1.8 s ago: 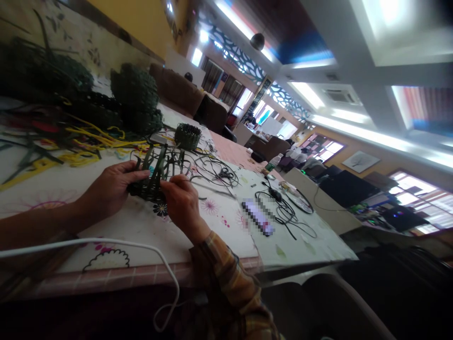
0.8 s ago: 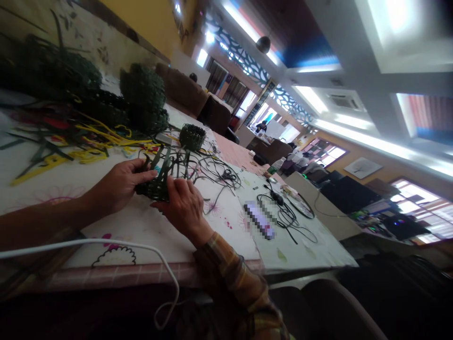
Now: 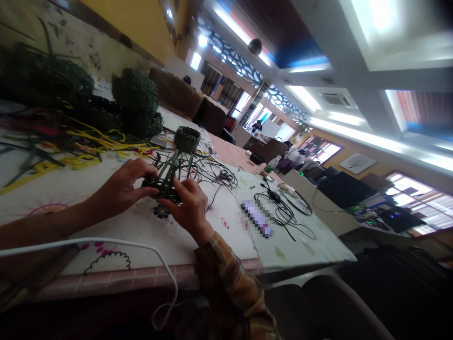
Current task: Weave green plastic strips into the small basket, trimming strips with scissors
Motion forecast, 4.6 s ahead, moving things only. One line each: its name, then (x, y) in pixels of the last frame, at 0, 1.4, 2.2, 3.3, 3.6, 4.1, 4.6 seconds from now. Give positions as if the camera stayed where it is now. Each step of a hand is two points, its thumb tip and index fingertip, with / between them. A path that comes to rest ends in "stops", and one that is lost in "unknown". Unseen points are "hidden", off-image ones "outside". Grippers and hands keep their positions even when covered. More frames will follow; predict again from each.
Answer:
left hand: (159, 188)/(155, 179) (162, 190)/(160, 173) (161, 191)/(165, 181) (160, 189)/(161, 173) stops
right hand: (156, 198)/(170, 178) (158, 198)/(169, 183) (154, 200)/(171, 170) (162, 199)/(181, 165) stops

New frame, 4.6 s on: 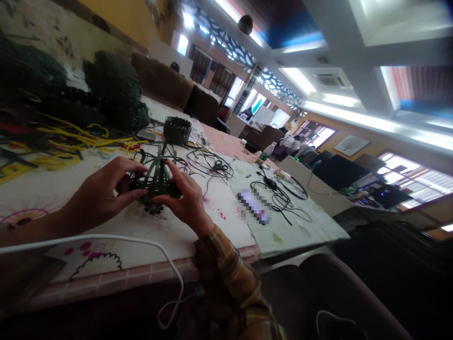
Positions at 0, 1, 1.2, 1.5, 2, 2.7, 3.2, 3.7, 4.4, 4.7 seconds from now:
left hand: (144, 187)/(143, 171) (144, 187)/(143, 173) (143, 188)/(142, 173) (144, 188)/(143, 173) (141, 188)/(140, 173) (142, 188)/(141, 173) (142, 189)/(143, 174) (143, 188)/(147, 171) (148, 178)/(151, 174) (153, 177)/(154, 180)
right hand: (150, 197)/(166, 158) (148, 198)/(166, 158) (148, 198)/(166, 159) (148, 199)/(165, 159) (147, 200)/(166, 159) (148, 199)/(161, 174) (149, 197)/(161, 184) stops

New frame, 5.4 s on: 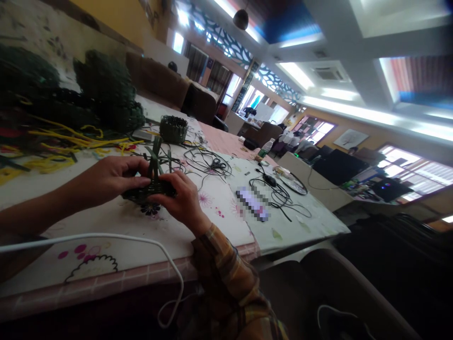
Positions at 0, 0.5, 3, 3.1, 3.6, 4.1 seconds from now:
unfinished green woven basket: (149, 186) (156, 186) (154, 186) (157, 185) (165, 193) (158, 200)
long thin green plastic strip: hidden (181, 189) (159, 165) (170, 169) hidden hidden
left hand: (150, 180)/(149, 179) (155, 185)/(153, 183) (155, 186)/(157, 184) (156, 187)/(158, 182) (164, 199)/(163, 196) (156, 191)/(151, 194)
right hand: (144, 197)/(157, 180) (179, 175)/(182, 181) (161, 170)/(164, 179) (170, 168)/(175, 176) (153, 161)/(151, 164) (137, 169)/(134, 178)

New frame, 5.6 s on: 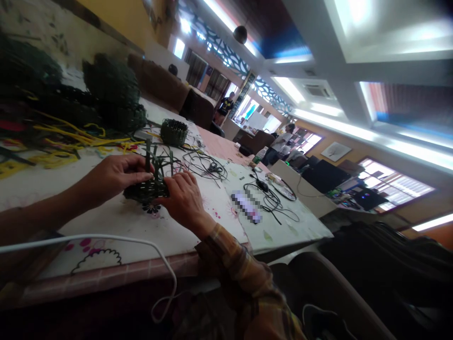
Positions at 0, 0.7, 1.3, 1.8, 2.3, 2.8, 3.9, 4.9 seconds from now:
unfinished green woven basket: (149, 186) (153, 186) (158, 190) (158, 187) (161, 190) (159, 189) (156, 189) (159, 181)
long thin green plastic strip: hidden hidden (174, 182) (176, 175) (168, 179) (190, 180) hidden hidden
left hand: (153, 175)/(152, 172) (156, 182)/(151, 162) (157, 186)/(147, 188) (158, 186)/(148, 189) (160, 190)/(155, 193) (156, 181)/(149, 184) (153, 177)/(147, 183) (158, 190)/(159, 172)
right hand: (149, 196)/(162, 185) (147, 198)/(160, 185) (170, 184)/(172, 184) (177, 188)/(169, 181) (161, 175)/(163, 165) (181, 177)/(178, 182) (180, 195)/(167, 191) (162, 196)/(174, 183)

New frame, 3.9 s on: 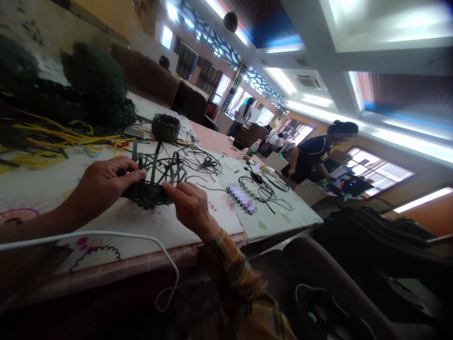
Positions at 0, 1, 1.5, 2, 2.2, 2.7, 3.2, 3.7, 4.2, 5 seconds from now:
left hand: (147, 173)/(141, 180) (153, 187)/(153, 168) (150, 184)/(150, 172) (154, 184)/(150, 167) (152, 185)/(155, 171) (147, 181)/(153, 177) (149, 180)/(154, 174) (148, 179)/(154, 174) (154, 188)/(151, 187) (148, 188)/(142, 188)
right hand: (175, 191)/(162, 187) (158, 192)/(169, 179) (157, 192)/(166, 180) (149, 191)/(157, 178) (146, 194)/(154, 180) (149, 199)/(152, 186) (145, 201)/(150, 184) (169, 185)/(169, 183) (158, 190)/(160, 184) (159, 190)/(166, 199)

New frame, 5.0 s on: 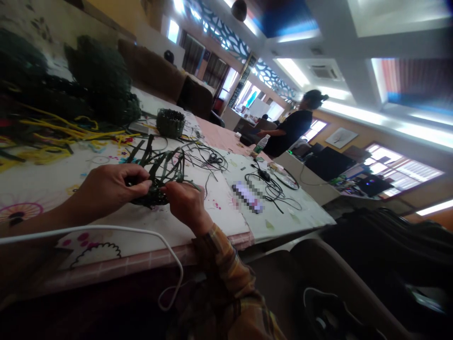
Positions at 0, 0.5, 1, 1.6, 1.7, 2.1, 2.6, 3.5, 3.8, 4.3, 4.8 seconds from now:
unfinished green woven basket: (154, 185) (155, 185) (160, 181) (155, 182) (155, 183) (155, 182) (156, 181) (157, 178) (156, 178) (142, 165) (125, 151)
long thin green plastic strip: (170, 186) (166, 185) (184, 187) (197, 195) (193, 187) (200, 188) (223, 184) (198, 198) (202, 189) (215, 162) (215, 148)
left hand: (149, 184)/(144, 184) (157, 189)/(146, 189) (156, 188)/(146, 188) (156, 186)/(147, 188) (157, 187)/(148, 189) (153, 181)/(147, 185) unknown
right hand: (160, 187)/(168, 196) (162, 184)/(164, 193) (183, 184)/(183, 190) (165, 194)/(158, 199) (168, 189)/(162, 190) (163, 191)/(173, 191) (166, 190)/(153, 172) (205, 184)/(192, 189) (205, 189)/(205, 197) (223, 158)/(222, 169) (237, 142)/(235, 144)

